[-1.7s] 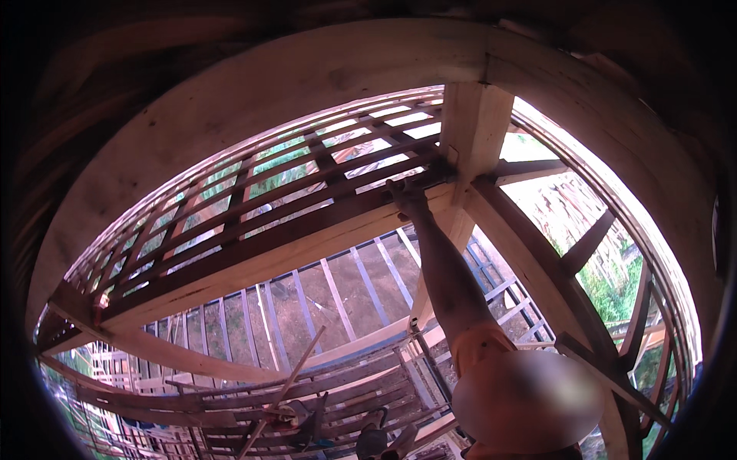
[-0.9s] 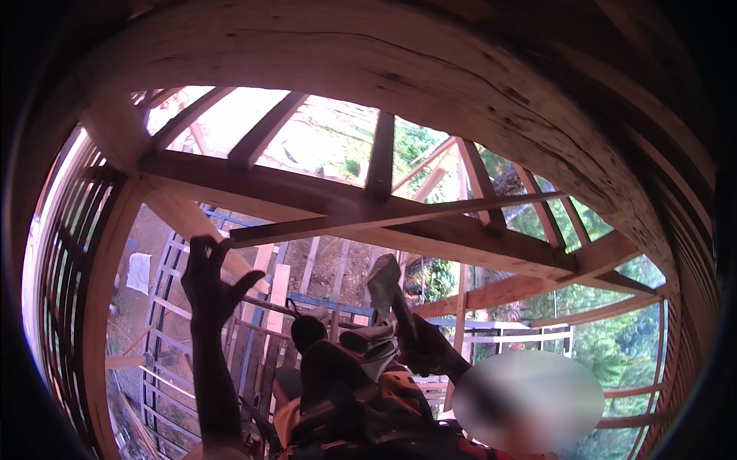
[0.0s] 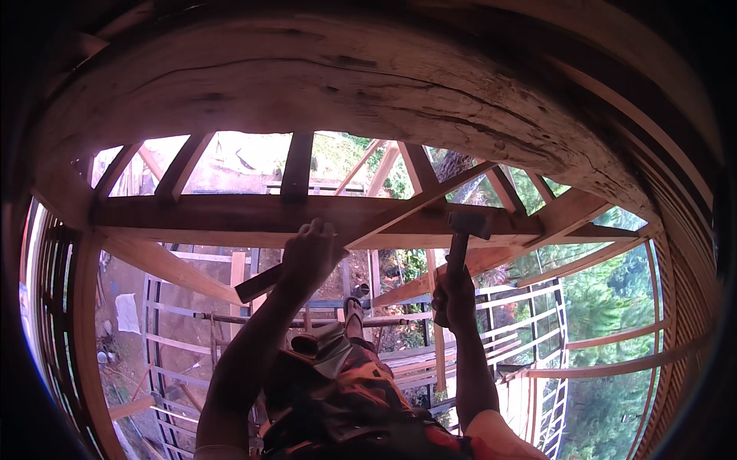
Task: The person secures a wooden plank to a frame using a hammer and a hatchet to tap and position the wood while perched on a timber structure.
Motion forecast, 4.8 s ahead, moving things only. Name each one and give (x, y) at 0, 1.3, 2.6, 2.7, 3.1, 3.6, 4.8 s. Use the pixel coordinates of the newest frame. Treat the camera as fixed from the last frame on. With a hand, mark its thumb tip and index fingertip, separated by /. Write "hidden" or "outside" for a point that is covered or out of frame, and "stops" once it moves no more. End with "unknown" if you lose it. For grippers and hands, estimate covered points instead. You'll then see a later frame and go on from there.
long thin wooden plank: (391, 215) (326, 261) (336, 257) (334, 256) (304, 270) (289, 302) (338, 280)
hatchet with wooden handle: (461, 244) (392, 244) (378, 218) (377, 223) (325, 260) (209, 362) (357, 294)
left hand: (344, 254)/(329, 237) (229, 335)/(213, 330) (252, 315)/(239, 309) (250, 315)/(240, 310) (199, 348)/(185, 346) (168, 416)/(152, 413) (152, 426)/(139, 428)
right hand: (443, 278)/(446, 277) (365, 268)/(373, 263) (383, 231)/(379, 217) (382, 234)/(380, 220) (340, 265)/(333, 248) (224, 351)/(224, 344) (323, 300)/(325, 297)

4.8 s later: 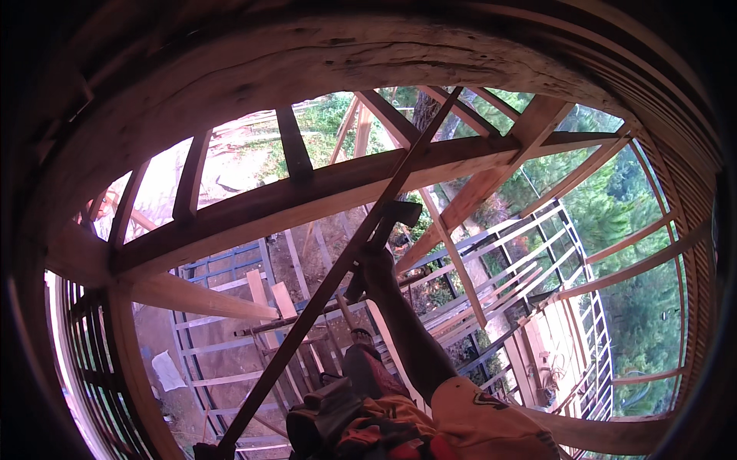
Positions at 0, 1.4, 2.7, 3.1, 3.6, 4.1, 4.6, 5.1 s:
long thin wooden plank: (359, 242) (341, 198) (320, 193) (305, 198) (298, 202) (283, 210) (281, 210) (255, 215)
hatchet with wooden handle: (382, 232) (403, 181) (360, 224) (303, 201) (300, 194) (285, 212) (284, 209) (244, 177)
left hand: (231, 447)/(218, 455) (280, 235)/(270, 215) (263, 233)/(254, 212) (248, 234)/(239, 217) (248, 231)/(239, 214) (237, 236)/(227, 219) (248, 230)/(239, 212) (214, 239)/(201, 223)
right hand: (356, 247)/(357, 246) (391, 187)/(397, 176) (352, 244)/(358, 236) (308, 220)/(317, 213) (305, 212)/(315, 207) (291, 228)/(299, 220) (287, 228)/(295, 221) (239, 199)/(249, 192)

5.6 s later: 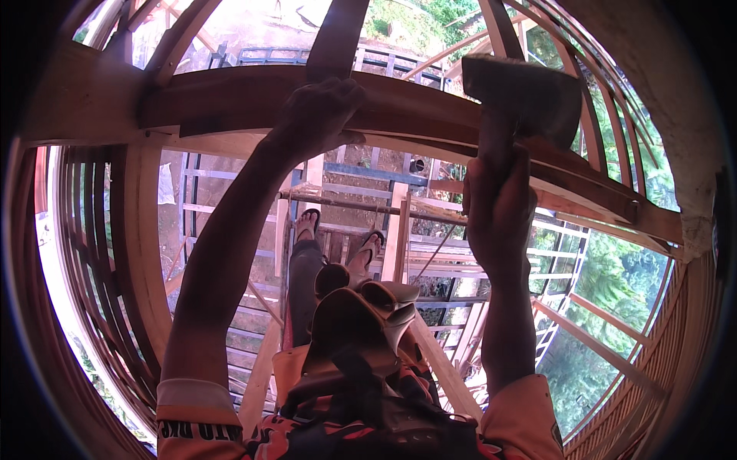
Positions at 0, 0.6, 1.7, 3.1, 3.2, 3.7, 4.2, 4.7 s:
long thin wooden plank: (409, 124) (437, 128) (437, 128) (437, 128) (437, 128) (427, 118) (434, 127) (433, 123)
hatchet with wooden handle: (504, 127) (445, 145) (496, 181) (463, 156) (486, 168) (551, 224) (585, 288) (580, 288)
left hand: (359, 135)/(356, 103) (387, 62)/(401, 57) (424, 122)/(422, 120) (431, 127)/(426, 126) (429, 133)/(425, 122) (373, 130)/(366, 100) (386, 139)/(374, 118) (386, 135)/(376, 114)
right hand: (472, 163)/(489, 151) (439, 173)/(452, 168) (466, 199)/(486, 178) (455, 188)/(468, 191) (462, 196)/(475, 197) (490, 221)/(513, 191) (513, 272)/(534, 219) (506, 288)/(536, 230)

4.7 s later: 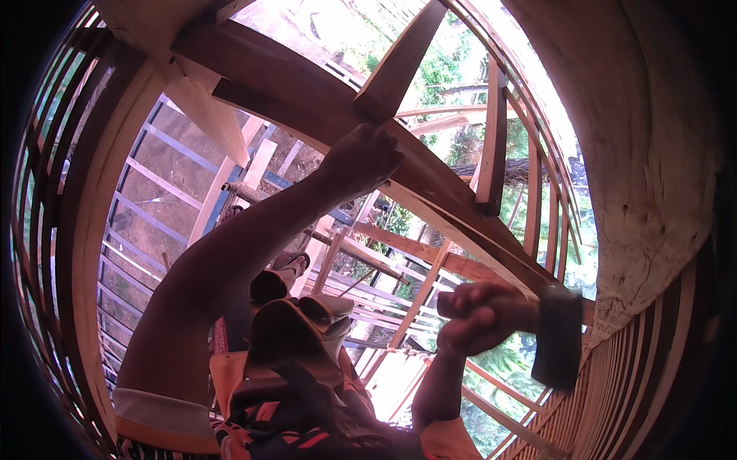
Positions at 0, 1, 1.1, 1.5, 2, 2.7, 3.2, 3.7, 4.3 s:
hatchet with wooden handle: (530, 320) (533, 367) (487, 269) (487, 269) (446, 234) (541, 387) (520, 345) (480, 273) (476, 283)
right hand: (484, 314)/(502, 283) (510, 351)/(517, 314) (449, 275)/(455, 262) (451, 269)/(445, 263) (426, 250)/(431, 253) (532, 384)/(532, 329) (480, 304)/(484, 281) (431, 253)/(435, 250) (449, 295)/(449, 274)

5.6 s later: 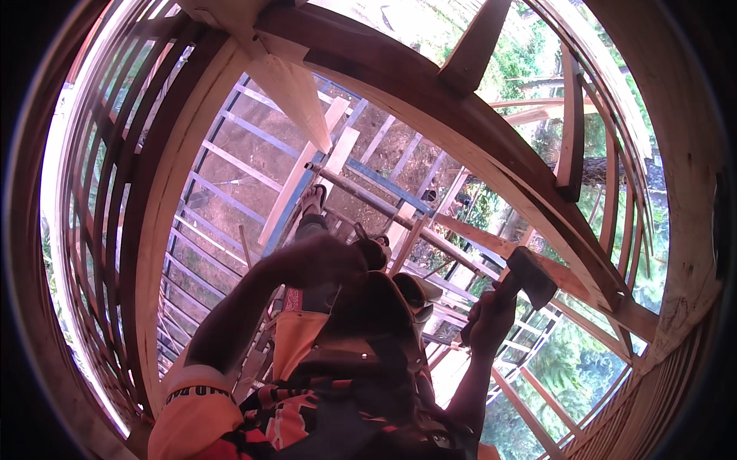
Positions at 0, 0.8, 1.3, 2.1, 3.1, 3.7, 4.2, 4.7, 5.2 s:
long thin wooden plank: (484, 140) (484, 140) (484, 140) (484, 140) (484, 140) (515, 164) (506, 152) stops
hatchet with wooden handle: (515, 285) (463, 282) (440, 295) (456, 267) (478, 161) (458, 121) (459, 127) (460, 132) (460, 133)
left hand: (351, 281)/(358, 278) (371, 311)/(375, 308) (377, 299)/(380, 299) (286, 108)/(290, 101) (413, 100)/(406, 93) (413, 104)/(420, 100) (427, 75)/(422, 81) (421, 85)/(422, 85) (417, 86)/(420, 84)
right hand: (493, 293)/(492, 284) (439, 296)/(451, 290) (416, 302)/(433, 293) (432, 278)/(437, 274) (455, 180)/(465, 177) (442, 151)/(455, 153) (446, 152)/(457, 157) stops

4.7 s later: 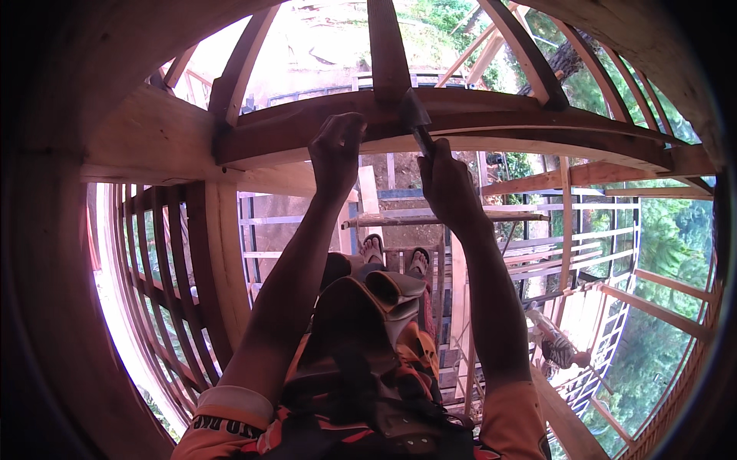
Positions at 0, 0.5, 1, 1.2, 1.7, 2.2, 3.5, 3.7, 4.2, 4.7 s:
long thin wooden plank: (472, 118) (472, 118) (472, 118) (472, 118) (472, 118) (472, 118) (441, 117) (441, 123) (442, 123) (445, 117)
hatchet with wooden handle: (421, 132) (421, 133) (433, 132) (435, 130) (439, 136) (430, 133) (440, 141) (529, 162) (563, 234) (512, 193)
left hand: (360, 123)/(362, 122) (358, 126)/(359, 123) (373, 126)/(372, 122) (379, 128)/(377, 122) (385, 134)/(380, 126) (383, 131)/(379, 124) (376, 136)/(361, 129) (379, 139)/(364, 122) stops
right hand: (423, 159)/(434, 156) (425, 159)/(435, 153) (436, 158)/(436, 128) (438, 156)/(437, 131) (424, 170)/(429, 147) (422, 177)/(425, 147) (448, 167)/(455, 162) (446, 176)/(455, 161) (441, 203)/(449, 171) (435, 198)/(440, 161)

